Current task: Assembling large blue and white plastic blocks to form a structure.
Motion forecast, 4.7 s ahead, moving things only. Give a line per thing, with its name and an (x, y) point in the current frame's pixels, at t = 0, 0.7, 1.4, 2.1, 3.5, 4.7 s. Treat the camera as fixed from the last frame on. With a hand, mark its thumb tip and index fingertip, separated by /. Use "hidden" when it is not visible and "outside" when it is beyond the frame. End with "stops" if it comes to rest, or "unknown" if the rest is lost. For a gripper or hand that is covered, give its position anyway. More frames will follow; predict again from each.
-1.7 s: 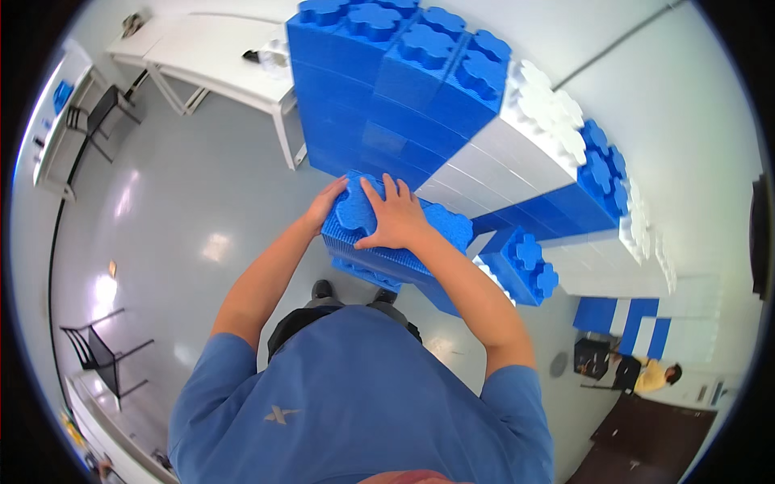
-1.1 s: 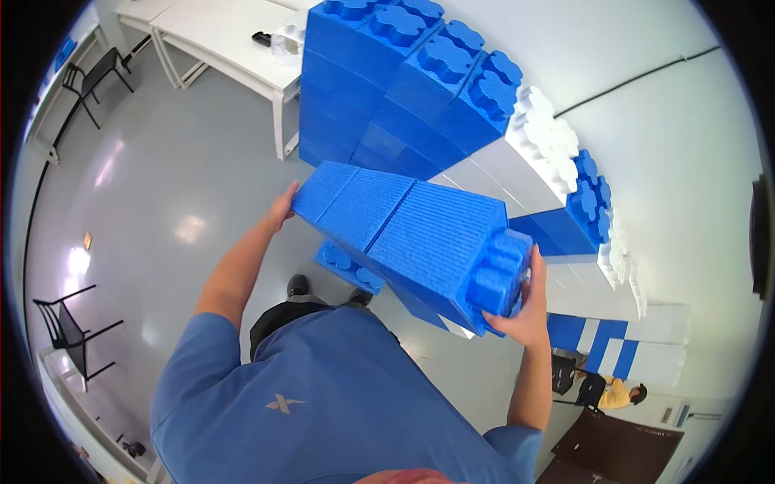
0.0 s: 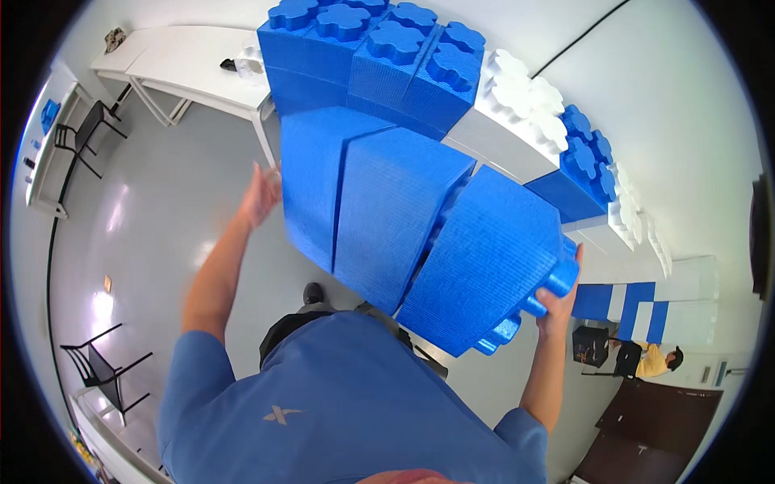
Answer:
large blue two-stud block: (487, 264) (440, 270) (423, 270) (419, 282) (442, 187) (418, 278)
large blue two-stud block: (397, 215) (360, 240) (340, 233) (325, 236) (340, 118) (317, 192)
large blue two-stud block: (317, 181) (294, 218) (271, 200) (265, 198) (267, 67) (262, 132)
left hand: (258, 165)/(287, 168) (260, 179)/(273, 185) (237, 146)/(253, 154) (242, 151)/(255, 156) (204, 52)/(232, 49) (252, 97)/(247, 109)
right hand: (538, 292)/(575, 246) (511, 267)/(491, 267) (459, 314)/(494, 264) (461, 334)/(501, 276) (499, 305)/(531, 273) (464, 318)/(476, 285)

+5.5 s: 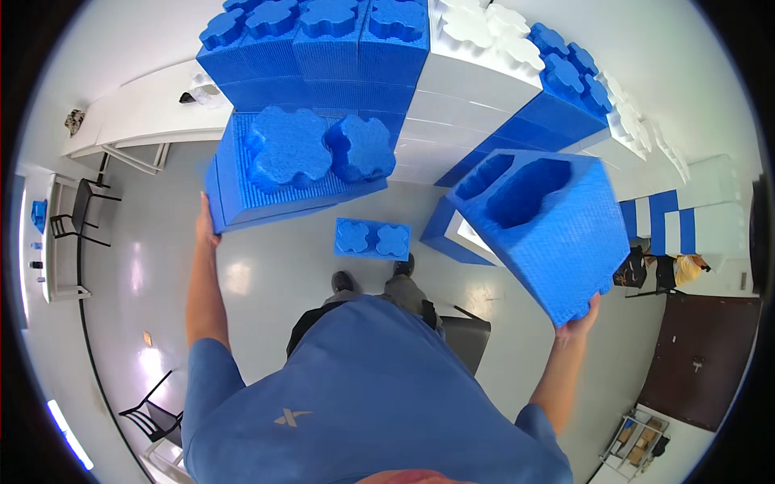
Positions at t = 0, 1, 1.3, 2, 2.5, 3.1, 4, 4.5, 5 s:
large blue two-stud block: (545, 230) (541, 256) (514, 254) (474, 243) (543, 249) (546, 249) (543, 299) (540, 240) (525, 233)
large blue two-stud block: (309, 160) (410, 219) (410, 215) (376, 182) (381, 201) (373, 235) (364, 232) stops
large blue two-stud block: (230, 203) (335, 228) (343, 228) (357, 219) (372, 240) hidden hidden (401, 230) (401, 230)
left hand: (203, 193)/(221, 195) (321, 219)/(338, 224) (326, 220)/(325, 227) (347, 193)/(357, 154) (352, 218)/(372, 176) (356, 263)/(368, 210) (434, 258)/(443, 247) (470, 262)/(475, 251) (496, 233)/(484, 210)
right hand: (596, 290)/(580, 270) (578, 307)/(573, 287) (556, 291)/(559, 272) (528, 279)/(531, 250) (582, 305)/(570, 285) (577, 293)/(567, 279) (558, 316)/(586, 310) (514, 226)/(549, 224) (545, 239)/(560, 236)

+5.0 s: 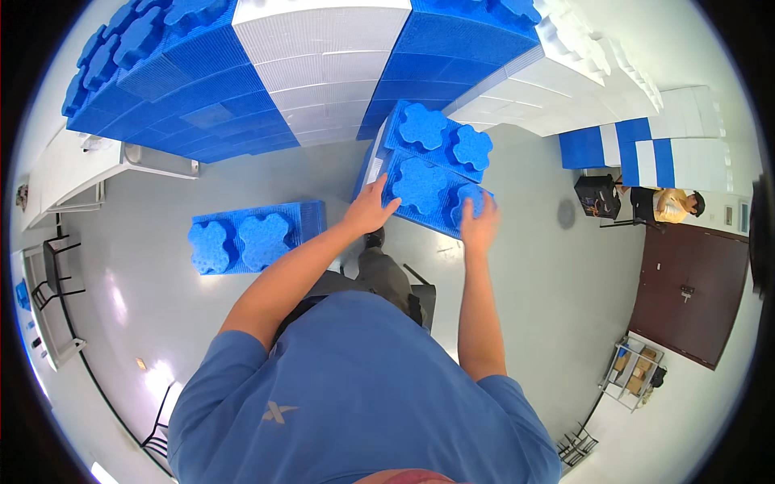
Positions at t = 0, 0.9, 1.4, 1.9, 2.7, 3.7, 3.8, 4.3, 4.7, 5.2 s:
left hand: (398, 204)/(383, 176) (410, 164)/(389, 145) (403, 153)/(388, 137) (402, 158)/(387, 139) (409, 160)/(395, 138) (395, 162)/(378, 142) (395, 162)/(379, 142) (394, 163)/(381, 144) (395, 159)/(381, 140) (360, 162)/(349, 147)
right hand: (467, 202)/(489, 194) (483, 186)/(499, 188) (469, 186)/(483, 187) (472, 186)/(484, 187) (475, 189)/(488, 188) (461, 189)/(480, 187) (462, 189)/(480, 187) (461, 191)/(477, 190) (461, 187)/(476, 186) (479, 196)/(491, 197)

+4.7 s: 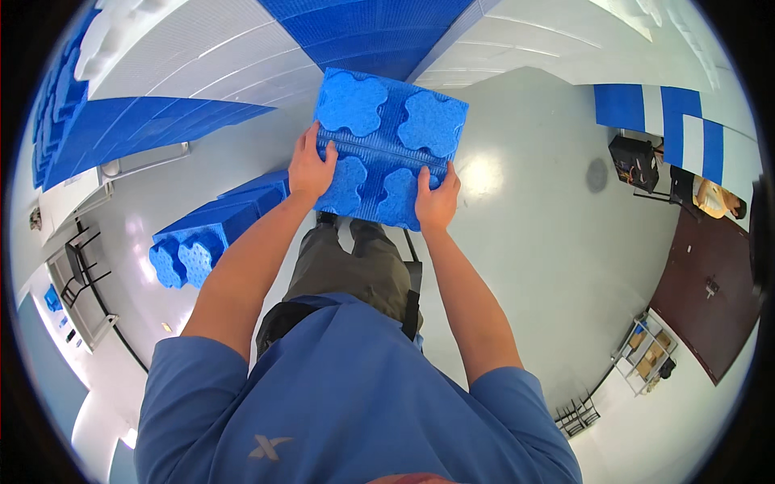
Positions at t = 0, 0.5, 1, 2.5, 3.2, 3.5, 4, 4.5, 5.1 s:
large blue two-stud block: (191, 250) (191, 250) (191, 250) (180, 245) (173, 263) (195, 236) (214, 218) (209, 218) (232, 199)
large blue two-stud block: (246, 208) (246, 208) (246, 208) (234, 219) (234, 273) (216, 247) (227, 230) (228, 229) (208, 207)
left hand: (331, 145)/(315, 123) (276, 167)/(268, 145) (237, 234)/(226, 213) (197, 247)/(161, 225) (208, 290)/(157, 255) (243, 264)/(196, 229) (241, 250)/(212, 224) (222, 253)/(202, 228) (167, 232)/(185, 222)
right hand: (425, 171)/(452, 165) (453, 180)/(475, 177) (445, 287)/(466, 281) (414, 273)/(423, 265) (213, 290)/(218, 232) (233, 245)/(261, 209) (257, 239)/(271, 195) (243, 254)/(224, 201) (271, 269)/(285, 187)

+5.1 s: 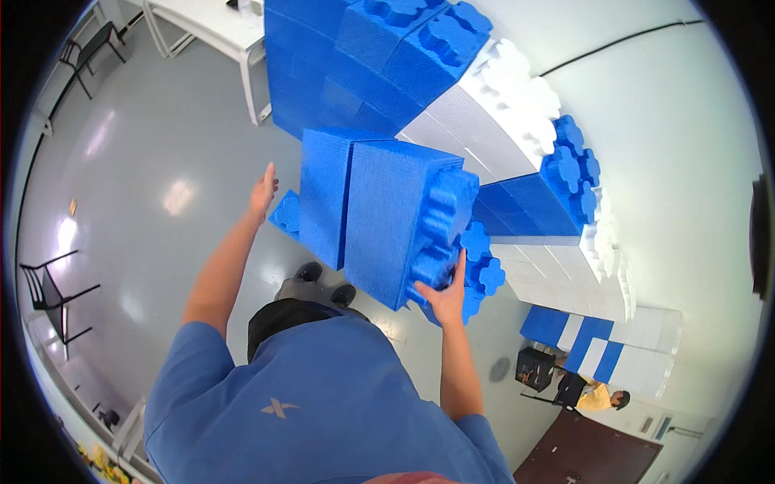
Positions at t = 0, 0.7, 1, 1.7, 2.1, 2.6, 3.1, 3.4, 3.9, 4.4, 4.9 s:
large blue two-stud block: (406, 224) (438, 217) (448, 255) (426, 259) (437, 273) (487, 262) (461, 218) (470, 256) (425, 262) (480, 293) (497, 317)
large blue two-stud block: (327, 196) (388, 131) (410, 159) (378, 170) (383, 170) (441, 168) (403, 129) (412, 151) (375, 170) (305, 145) (304, 182)
left hand: (272, 167)/(276, 177) (354, 96)/(359, 90) (379, 111)/(383, 95) (365, 113)/(350, 125) (354, 109)/(345, 128) (412, 97)/(399, 121) (388, 76)/(394, 90) (354, 111)/(367, 112) (330, 123)/(340, 123) (260, 98)/(264, 113) (232, 180)/(250, 185)
right hand: (414, 286)/(460, 252) (475, 328)/(503, 307) (468, 308)/(464, 292) (446, 312)/(476, 289) (465, 332)/(496, 301) (460, 357)/(531, 334) (483, 336)/(517, 320) (502, 309)/(486, 293) (457, 304)/(462, 279) (501, 340)/(517, 313) (514, 366)/(512, 349)

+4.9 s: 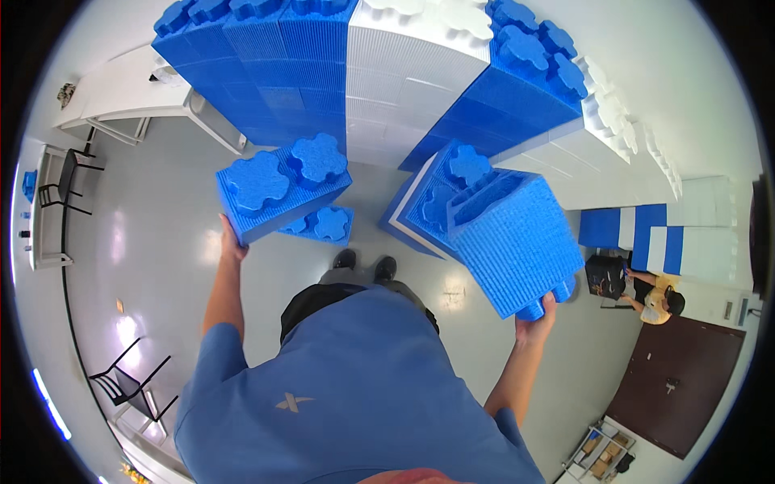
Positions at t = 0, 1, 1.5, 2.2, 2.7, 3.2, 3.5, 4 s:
large blue two-stud block: (515, 242) (508, 259) (518, 276) (559, 251) (506, 189) (484, 184) (485, 183) (508, 204)
large blue two-stud block: (283, 185) (318, 216) (318, 213) (317, 215) (319, 213) (313, 212) stops
left hand: (220, 215)/(240, 210) (289, 224)/(266, 219) (282, 216)/(269, 208) (348, 197)/(344, 190) (368, 198)/(364, 189) (366, 202)/(363, 195) (377, 198)/(374, 191) (470, 204)/(456, 171)
right hand: (549, 294)/(546, 273) (541, 316)/(535, 296) (545, 325)/(568, 306) (541, 285)/(587, 257) (485, 238)/(500, 188) (475, 236)/(485, 184) (471, 233)/(486, 181) (517, 214)/(537, 200)

